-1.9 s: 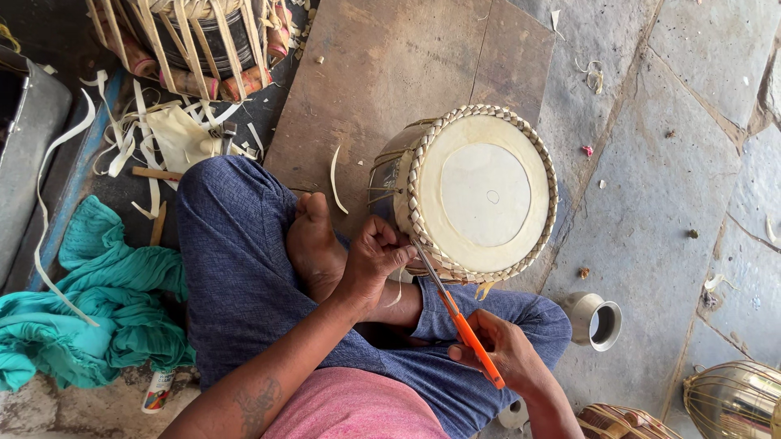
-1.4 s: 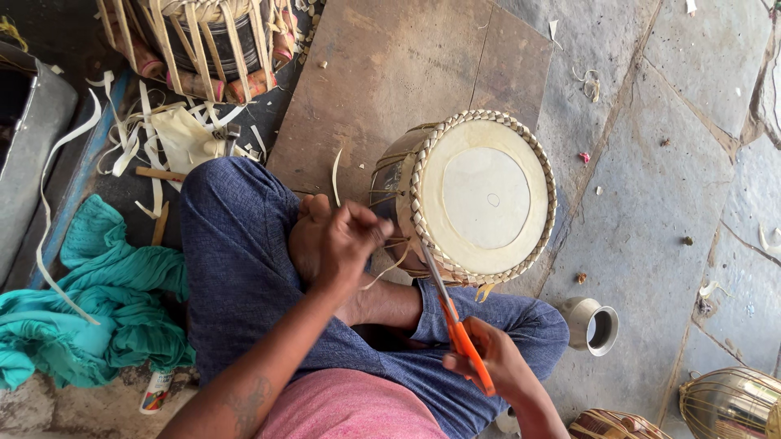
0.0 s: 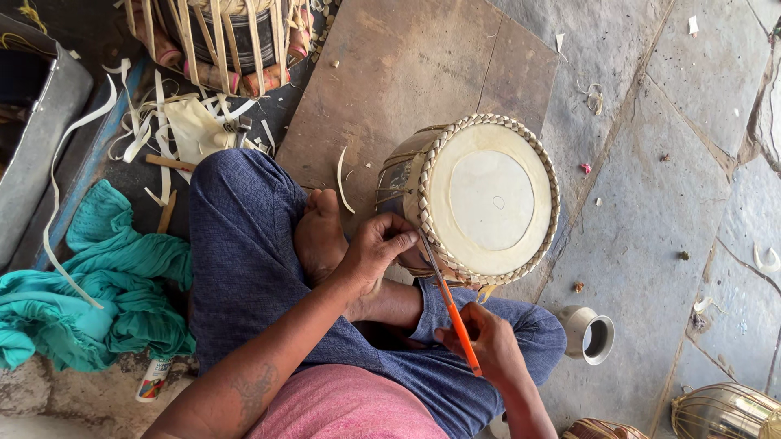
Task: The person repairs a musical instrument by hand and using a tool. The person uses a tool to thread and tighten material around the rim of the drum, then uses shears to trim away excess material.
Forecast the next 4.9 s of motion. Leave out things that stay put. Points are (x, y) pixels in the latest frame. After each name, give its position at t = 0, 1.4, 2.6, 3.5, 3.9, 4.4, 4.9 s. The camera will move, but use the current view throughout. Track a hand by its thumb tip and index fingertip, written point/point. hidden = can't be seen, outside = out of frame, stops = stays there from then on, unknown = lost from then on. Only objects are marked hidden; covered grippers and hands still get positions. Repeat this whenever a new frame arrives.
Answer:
orange-handled scissors: (450, 305) (466, 309) (457, 297) (454, 311) (459, 321) (450, 305) (446, 290)
right hand: (436, 337)/(459, 332) (449, 340)/(473, 331) (445, 326)/(468, 324) (438, 349)/(453, 337) (447, 361)/(459, 346) (434, 340)/(449, 334) (430, 321)/(455, 320)

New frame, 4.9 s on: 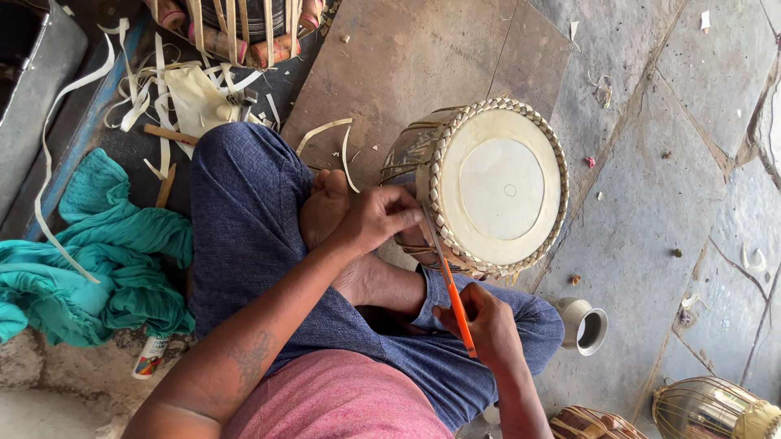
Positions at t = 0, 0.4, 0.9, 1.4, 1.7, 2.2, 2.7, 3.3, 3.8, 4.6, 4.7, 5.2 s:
orange-handled scissors: (450, 283) (451, 306) (453, 293) (485, 296) (552, 271) (573, 245) (563, 247) (513, 294) (451, 289) (458, 296) (458, 292) (460, 286)
left hand: (420, 216)/(417, 214) (393, 167)/(400, 157) (429, 216)/(424, 214) (411, 214)/(408, 172) (425, 251)/(417, 214) (433, 245)/(421, 229) (432, 229)/(424, 213) (432, 216)/(429, 216) (427, 216)/(426, 218) (396, 187)/(398, 171) (402, 194)/(399, 186) (427, 219)/(425, 221)
right hand: (433, 313)/(459, 313) (429, 334)/(456, 332) (430, 319)/(453, 315) (455, 318)/(463, 303) (512, 278)/(513, 276) (540, 256)/(541, 248) (534, 254)/(531, 249) (493, 308)/(495, 298) (431, 319)/(454, 315) (440, 329)/(467, 327) (441, 325)/(465, 323) (448, 323)/(473, 321)

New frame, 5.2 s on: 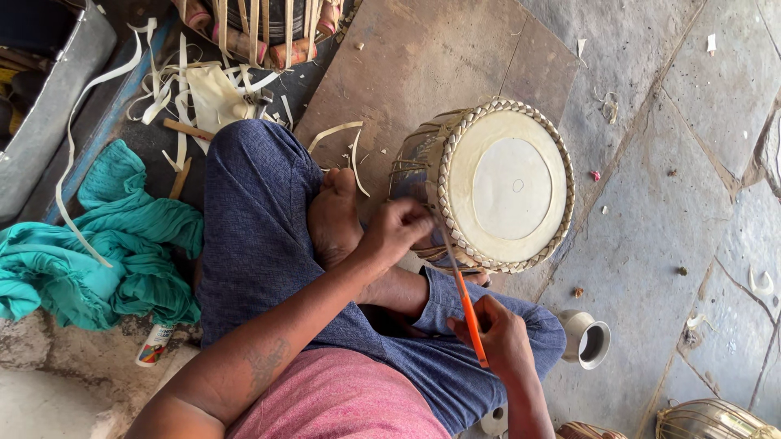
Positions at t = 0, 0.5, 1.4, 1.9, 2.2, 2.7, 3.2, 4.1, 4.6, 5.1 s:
orange-handled scissors: (463, 290) (549, 276) (537, 280) (497, 299) (462, 310) (459, 284) (461, 279) (464, 271) (463, 296) (479, 310)
left hand: (433, 222)/(430, 224) (429, 238)/(420, 220) (448, 239)/(434, 236) (447, 233)/(446, 237) (441, 222)/(441, 224) (439, 214)/(441, 217) (446, 219)/(441, 221) (446, 222)/(442, 224) (425, 189)/(421, 193) (418, 180)/(418, 175)
right hand: (449, 326)/(474, 325) (509, 286)/(514, 286) (497, 297)/(503, 293) (462, 323)/(477, 310) (443, 342)/(467, 339) (438, 312)/(464, 312) (442, 314)/(463, 313) (448, 301)/(456, 298) (448, 332)/(468, 326) (460, 341)/(481, 341)

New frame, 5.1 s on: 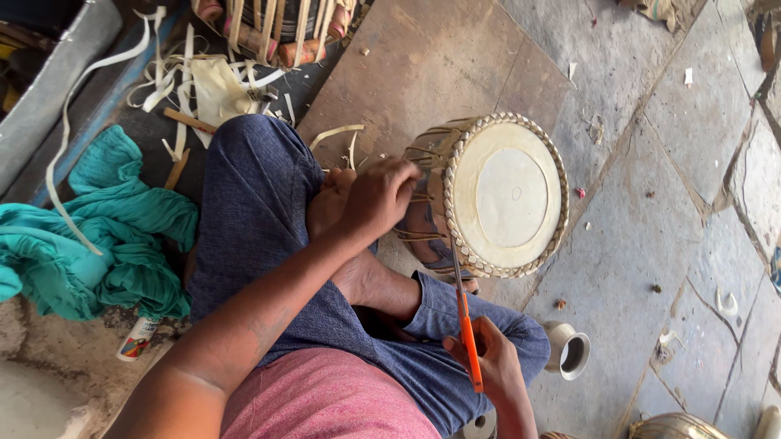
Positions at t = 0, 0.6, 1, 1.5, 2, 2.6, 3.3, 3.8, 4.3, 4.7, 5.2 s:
orange-handled scissors: (464, 311) (455, 289) (456, 286) (457, 293) (462, 308) (461, 319) (445, 300) (446, 288) (446, 271) (448, 289) (447, 284)
left hand: (413, 180)/(413, 175) (433, 218)/(433, 212) (442, 223)/(437, 219) (417, 186)/(420, 169) (443, 188)/(434, 187) (427, 207)/(424, 202) (428, 201)/(423, 196) (430, 199)/(424, 197) (432, 208)/(429, 207) (416, 178)/(412, 176) (431, 211)/(428, 209)
right hand: (444, 340)/(464, 341) (435, 322)/(453, 325) (436, 315)/(456, 322) (434, 324)/(451, 323) (440, 341)/(455, 332) (444, 353)/(460, 346) (425, 333)/(442, 329) (426, 322)/(438, 317) (427, 303)/(439, 304) (425, 321)/(440, 319) (425, 314)/(442, 316)

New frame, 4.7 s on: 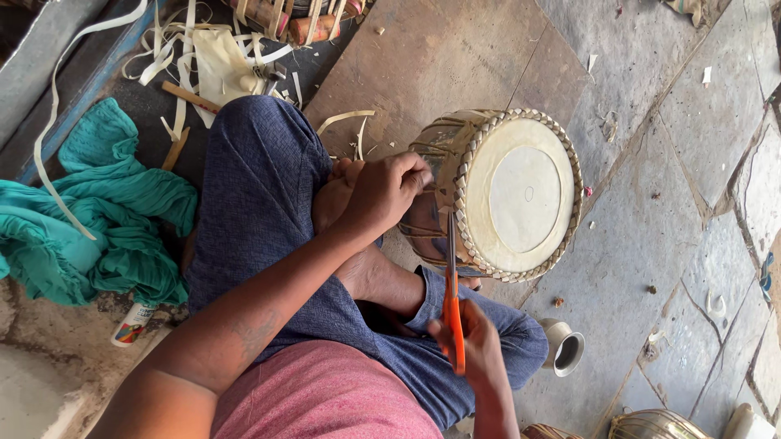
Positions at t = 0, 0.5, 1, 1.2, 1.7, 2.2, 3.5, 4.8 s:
orange-handled scissors: (451, 290) (451, 285) (455, 282) (453, 299) (559, 289) (582, 287) (458, 283) (455, 300)
left hand: (429, 176)/(425, 173) (442, 211)/(437, 208) (440, 202)/(439, 205) (431, 195)/(428, 176) (441, 267)/(436, 247) (447, 230)/(442, 207) (445, 213)/(441, 212) (448, 207)/(441, 197)
right hand: (427, 322)/(442, 320) (426, 315)/(444, 317) (431, 310)/(444, 313) (429, 330)/(440, 321) (527, 295)/(525, 294) (541, 287)/(549, 286) (434, 312)/(448, 310) (427, 335)/(440, 328)

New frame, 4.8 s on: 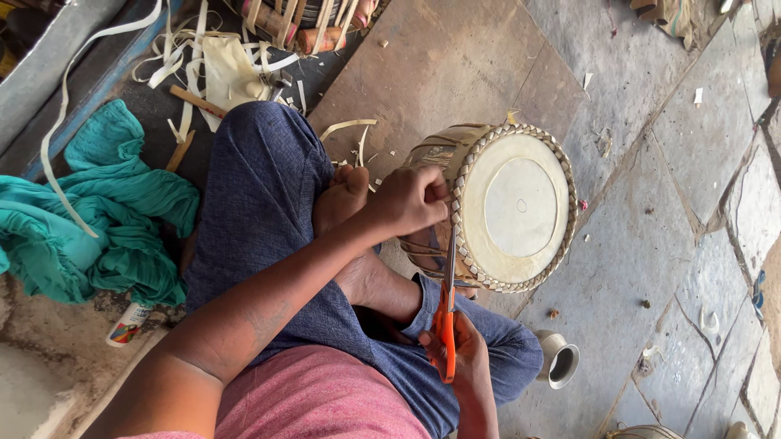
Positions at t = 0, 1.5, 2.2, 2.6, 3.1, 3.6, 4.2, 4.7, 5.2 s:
orange-handled scissors: (448, 300) (453, 282) (453, 280) (450, 291) (449, 303) (449, 295) (500, 303) (560, 305) (569, 292)
left hand: (443, 208)/(437, 199) (444, 222)/(443, 219) (444, 222)/(444, 220) (435, 205)/(432, 204) (433, 213)/(426, 214) (447, 225)/(439, 228) (422, 219)/(422, 191) (431, 253)/(431, 238) (437, 213)/(438, 195)
right hand: (419, 334)/(432, 328) (430, 311)/(443, 307) (431, 310)/(448, 309) (428, 323)/(447, 324) (425, 331)/(439, 332) (426, 322)/(442, 327) (467, 327)/(467, 319) (525, 305)/(529, 298) (539, 292)/(544, 284)

